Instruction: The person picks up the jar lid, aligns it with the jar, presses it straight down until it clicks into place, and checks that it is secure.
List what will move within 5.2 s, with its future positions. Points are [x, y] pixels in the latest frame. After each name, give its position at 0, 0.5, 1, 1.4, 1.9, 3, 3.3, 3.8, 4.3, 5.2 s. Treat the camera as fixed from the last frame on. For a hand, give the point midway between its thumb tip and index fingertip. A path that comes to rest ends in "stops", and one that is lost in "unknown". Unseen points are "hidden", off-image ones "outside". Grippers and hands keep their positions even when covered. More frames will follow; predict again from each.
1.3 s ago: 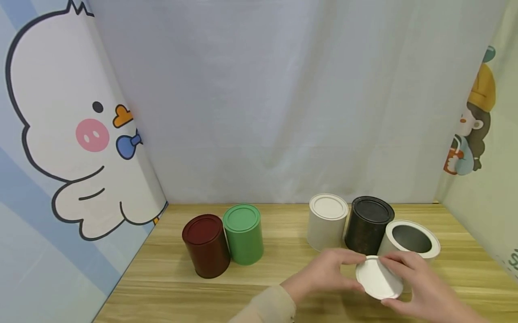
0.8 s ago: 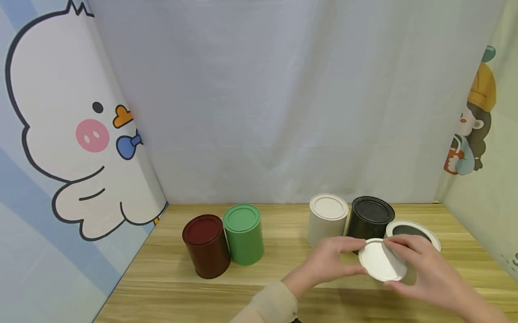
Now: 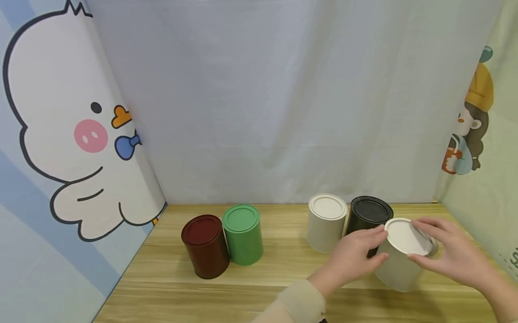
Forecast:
left hand: [377, 238] [385, 242] [386, 245] [387, 249] [394, 258] stops

